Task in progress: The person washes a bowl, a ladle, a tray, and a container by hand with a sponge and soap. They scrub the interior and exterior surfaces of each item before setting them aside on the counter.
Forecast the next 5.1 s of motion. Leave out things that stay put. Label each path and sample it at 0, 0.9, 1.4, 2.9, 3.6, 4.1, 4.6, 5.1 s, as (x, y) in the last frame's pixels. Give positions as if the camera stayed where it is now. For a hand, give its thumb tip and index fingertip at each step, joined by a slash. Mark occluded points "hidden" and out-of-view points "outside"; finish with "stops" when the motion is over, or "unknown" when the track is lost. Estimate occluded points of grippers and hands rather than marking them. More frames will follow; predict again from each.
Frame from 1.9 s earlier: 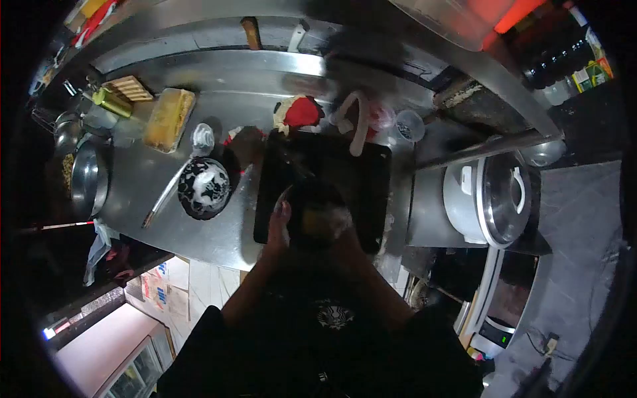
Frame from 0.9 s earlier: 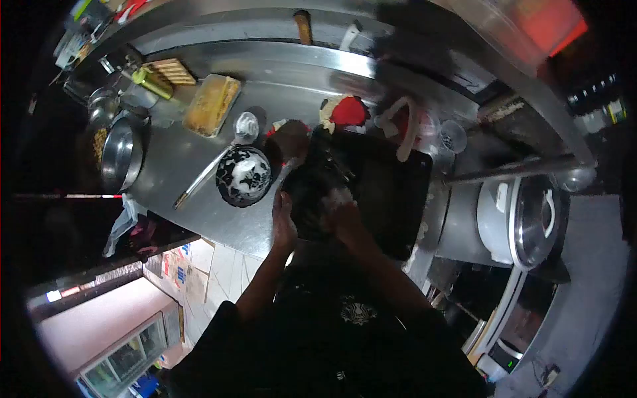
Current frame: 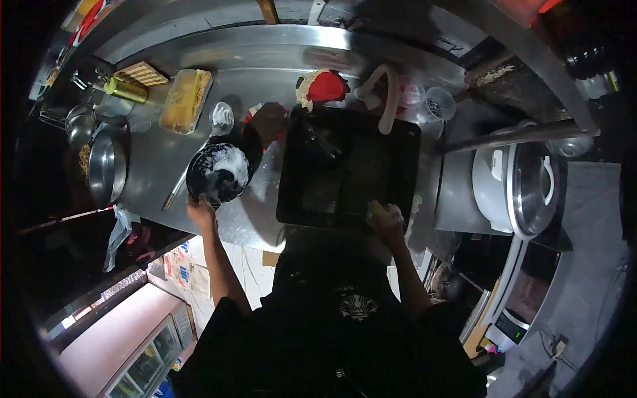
yellow-green sponge: (379, 211) (402, 234) (408, 255) (379, 210) (363, 225) (347, 184) (344, 195) (341, 206)
metal spoon: hidden (307, 131) (311, 131) (352, 207) (344, 220) (323, 201) (223, 179) (223, 172)
left hand: (201, 196)/(198, 190) (324, 147)/(318, 142) (319, 145)/(314, 146) (344, 227)/(349, 219) (340, 238)/(341, 245) (304, 242)/(309, 249) (212, 194)/(214, 198) (222, 185)/(213, 181)
right hand: (374, 216)/(375, 206) (393, 239)/(398, 236) (410, 262)/(409, 255) (400, 186)/(390, 187) (374, 185)/(363, 211) (366, 152)/(356, 167) (315, 140)/(321, 138) (322, 148)/(324, 142)

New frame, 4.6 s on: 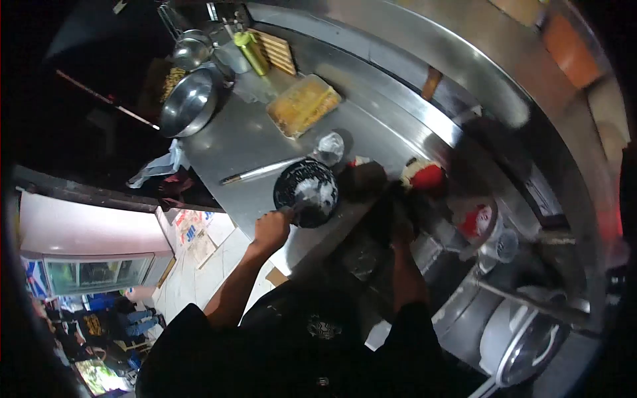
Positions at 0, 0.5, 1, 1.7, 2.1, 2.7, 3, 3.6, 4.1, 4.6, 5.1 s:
yellow-green sponge: (398, 287) (389, 294) (380, 300) (429, 303) (437, 294) (405, 258) (399, 252) (435, 308) (394, 303) (416, 296) (440, 287)
metal spoon: hidden hidden (385, 250) (395, 287) (389, 294) (300, 205) (300, 202) (292, 211) stops
shallow black dish: hidden hidden hidden (393, 225) (393, 225) (393, 225) (393, 225) (412, 288) (408, 292) (406, 292) (412, 290)
left hand: (289, 216)/(286, 219) (307, 218)/(299, 207) (377, 289)/(381, 280) (387, 315)/(393, 310) (382, 314)/(382, 321) (294, 225)/(293, 223) (310, 223)/(308, 205) (384, 272)/(387, 259) (398, 265)/(392, 280) (402, 266)/(384, 277) (402, 263)/(390, 271)
right hand: (393, 218)/(398, 218) (391, 225)/(396, 221) (372, 287)/(373, 281) (427, 298)/(422, 290) (429, 286)/(417, 289) (401, 248)/(396, 251) (390, 252)/(393, 253) (426, 307)/(438, 301) (377, 305)/(391, 297) (401, 309)/(411, 294) (418, 288)/(432, 274)

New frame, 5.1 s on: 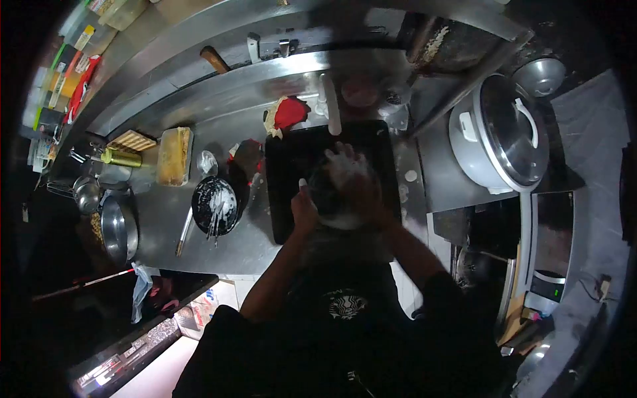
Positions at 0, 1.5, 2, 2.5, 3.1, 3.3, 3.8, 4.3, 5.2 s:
yellow-green sponge: (344, 169) (375, 153) (346, 172) (317, 191) (367, 88) (366, 89) (376, 197) (356, 224) (345, 190)
shallow black dish: (342, 194) (313, 204) (349, 193) (331, 199) (242, 143) stops
shallow black dish: hidden hidden (300, 163) (300, 163) (300, 163) (300, 163) hidden hidden (298, 188)
left hand: (304, 183)/(309, 198) (321, 229)/(312, 205) (338, 228)/(329, 217) (316, 230)/(310, 216) (258, 157)/(255, 152) (258, 151)/(252, 139) (317, 184)/(316, 179) (306, 169)/(305, 159) (323, 190)/(311, 174)
right hand: (327, 187)/(325, 167) (365, 160)/(372, 141) (349, 182)/(353, 163) (326, 202)/(315, 192) (370, 100)/(377, 88) (359, 100)/(364, 90) (385, 197)/(374, 192) (350, 223)/(346, 219) (341, 195)/(350, 191)

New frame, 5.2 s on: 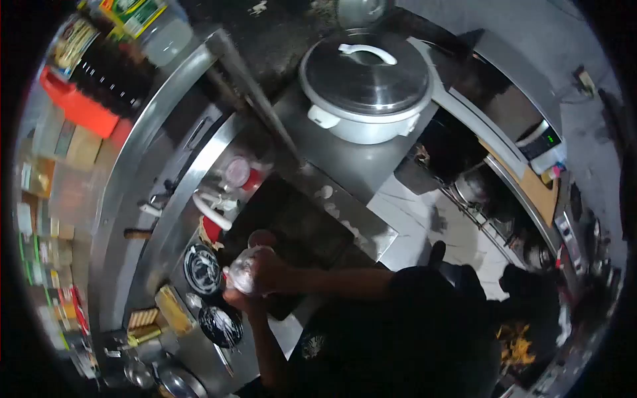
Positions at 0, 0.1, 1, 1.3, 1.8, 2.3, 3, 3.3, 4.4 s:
yellow-green sponge: (242, 271) (239, 268) (278, 224) (287, 227) (272, 266) (249, 292) (249, 286) (255, 272) (235, 168)
shallow black dish: (245, 279) (240, 277) (255, 268) (267, 256) (295, 274) (265, 279) (253, 286) (250, 278) (199, 267)
left hand: (243, 276)/(231, 270) (233, 276)/(209, 279) (201, 272)/(211, 275) (226, 270)/(232, 254) (278, 290)/(279, 284) (234, 302)/(241, 285) (223, 299)/(225, 284) (223, 289)/(220, 278) (204, 278)/(194, 277)
right hand: (243, 276)/(245, 269) (237, 269)/(240, 260) (254, 238)/(256, 232) (278, 226)/(277, 230) (270, 281)/(269, 271) (256, 303)/(242, 298) (247, 289)/(243, 284) (258, 282)/(251, 271) (228, 175)/(225, 163)

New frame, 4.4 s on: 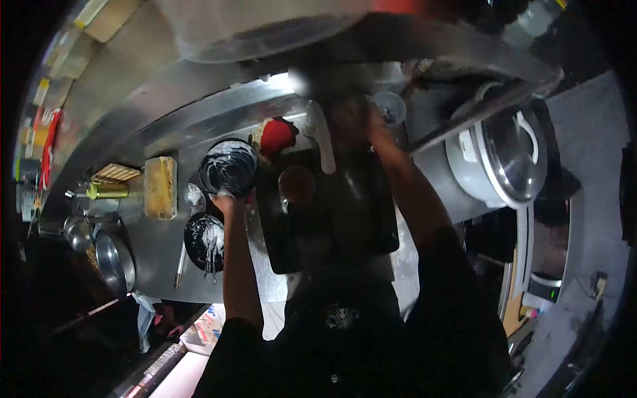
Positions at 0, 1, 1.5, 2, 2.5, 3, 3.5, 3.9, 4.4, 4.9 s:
yellow-green sponge: (365, 112) (379, 250) (345, 258) (311, 279) (274, 288) (277, 270) (262, 270) (251, 269) (245, 275) (268, 285)
stainless steel bowl: hidden hidden (307, 232) (282, 245) (288, 286) (275, 301) (255, 299) (242, 299) (245, 307) (227, 322)
left hand: (228, 185)/(216, 176) (306, 211)/(306, 202) (291, 231)/(285, 216) (266, 271)/(263, 260) (268, 300)/(269, 290) (263, 316)/(252, 305) (229, 300)/(228, 290) (228, 307)/(229, 292) (230, 320)/(234, 306) (221, 327)/(216, 309)
right hand: (352, 112)/(358, 99) (380, 262)/(371, 252) (336, 266)/(348, 257) (303, 290)/(305, 278) (278, 300)/(274, 290) (279, 287)/(279, 279) (261, 308)/(265, 295) (244, 277)/(246, 266) (254, 284)/(256, 278) (263, 283)/(260, 278)

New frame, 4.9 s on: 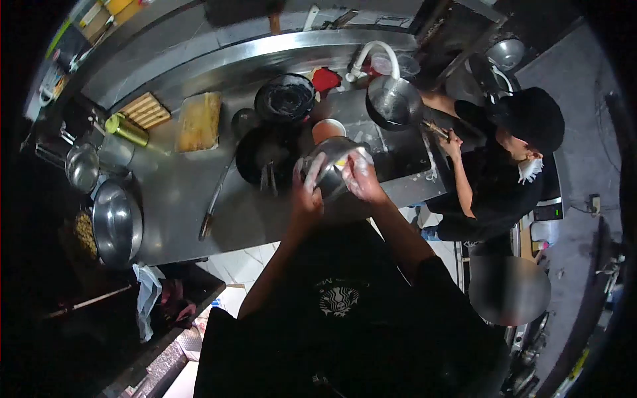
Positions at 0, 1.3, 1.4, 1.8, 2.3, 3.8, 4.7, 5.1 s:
yellow-green sponge: (348, 162) (342, 176) (329, 184) (317, 192) hidden (366, 173) (370, 131) (368, 132)
stainless steel bowl: (332, 169) (339, 170) (337, 177) (322, 187) (306, 206) stops
small metal utensil: hidden hidden hidden hidden hidden (360, 171) (338, 155) (339, 171)
left hand: (321, 183)/(320, 157) (318, 178)/(318, 174) (317, 185)/(314, 176) (309, 199)/(307, 194) (297, 221)/(291, 221) (357, 170)/(354, 167) (339, 171)/(338, 157) (342, 190)/(340, 182)
right hand: (343, 161)/(341, 155) (333, 188)/(332, 175) (323, 192)/(322, 182) (318, 201)/(313, 191) (356, 164)/(352, 162) (370, 171)/(365, 169) (355, 131)/(351, 134) (356, 126)/(354, 129)

